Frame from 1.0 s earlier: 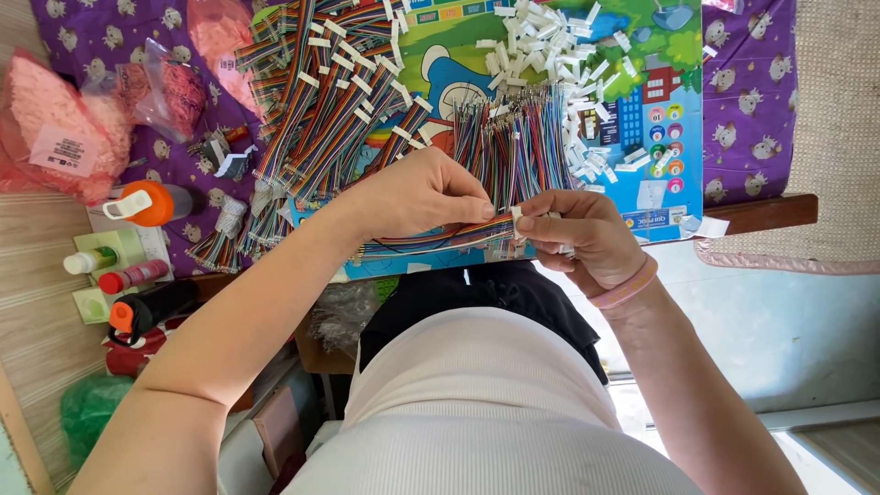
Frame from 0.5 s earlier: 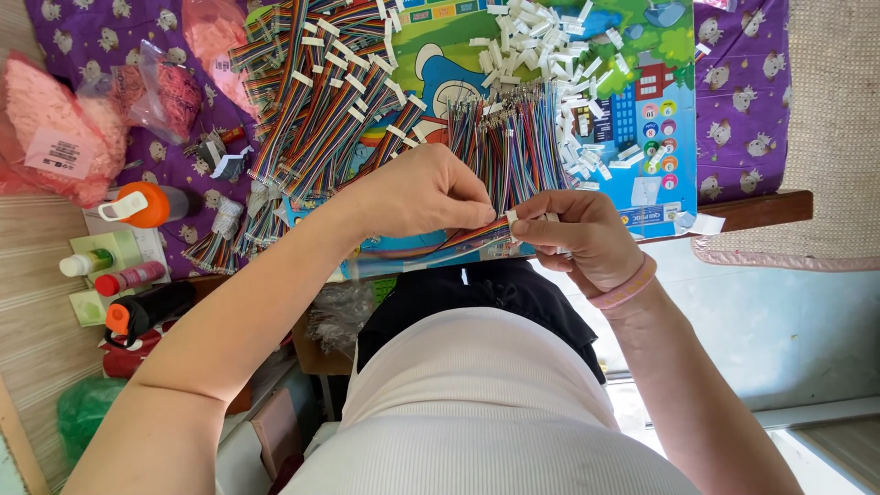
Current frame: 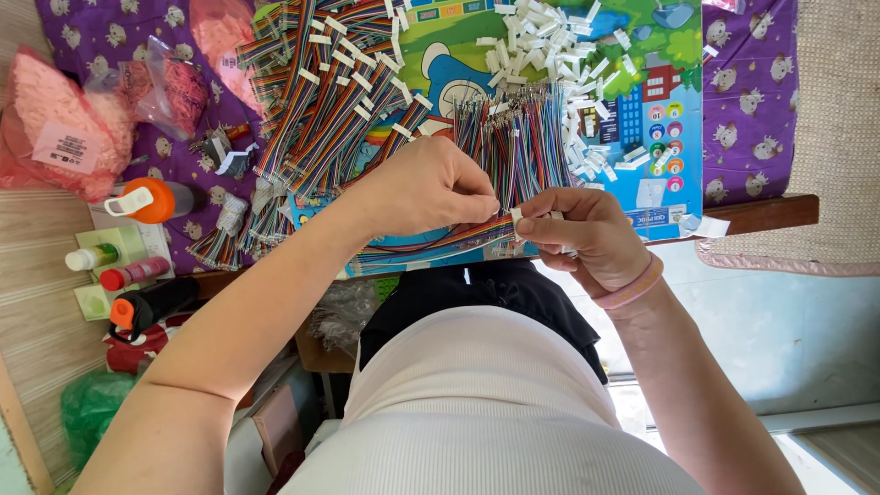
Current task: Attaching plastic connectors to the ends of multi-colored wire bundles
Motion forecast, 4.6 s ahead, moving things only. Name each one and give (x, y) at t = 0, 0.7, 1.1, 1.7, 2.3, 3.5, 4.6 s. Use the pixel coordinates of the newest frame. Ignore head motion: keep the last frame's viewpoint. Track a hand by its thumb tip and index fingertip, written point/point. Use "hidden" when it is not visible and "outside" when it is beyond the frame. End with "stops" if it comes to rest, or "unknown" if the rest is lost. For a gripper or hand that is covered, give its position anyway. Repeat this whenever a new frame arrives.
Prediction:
multi-colored wire bundle: (437, 243) (433, 236) (440, 216) (441, 213) (445, 217) (373, 204) (373, 204)
white plastic connector: (517, 223) (510, 213) (511, 206) (518, 202) (522, 208) (405, 175) (405, 175)
handful of white plastic connectors: hidden hidden hidden (559, 238) (564, 243) hidden (540, 275)
left hand: (482, 202)/(503, 218) (487, 199)/(498, 226) (486, 218)/(478, 235) (497, 218)/(485, 206) (494, 220)/(480, 224) (395, 160)/(394, 167) (481, 210)/(493, 216)
right hand: (519, 231)/(515, 222) (514, 223)/(509, 214) (511, 214)/(510, 205) (522, 210)/(514, 204) (525, 214)/(518, 206) (520, 244)/(527, 264) (509, 241)/(501, 254)

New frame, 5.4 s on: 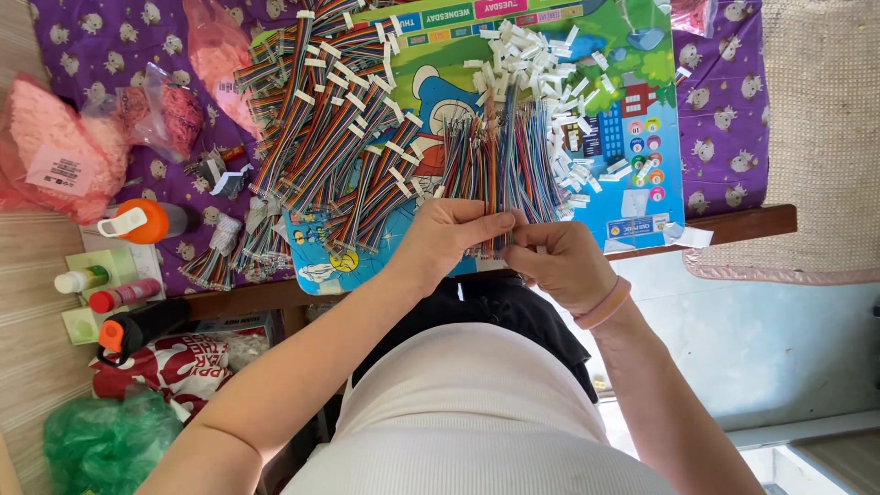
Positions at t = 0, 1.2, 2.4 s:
multi-colored wire bundle: (494, 195) (454, 261) (442, 263)
left hand: (513, 220)/(519, 216) (507, 228)/(508, 232) (491, 240)/(494, 254)
right hand: (507, 253)/(502, 264) (508, 194)/(503, 205) (505, 214)/(503, 212)

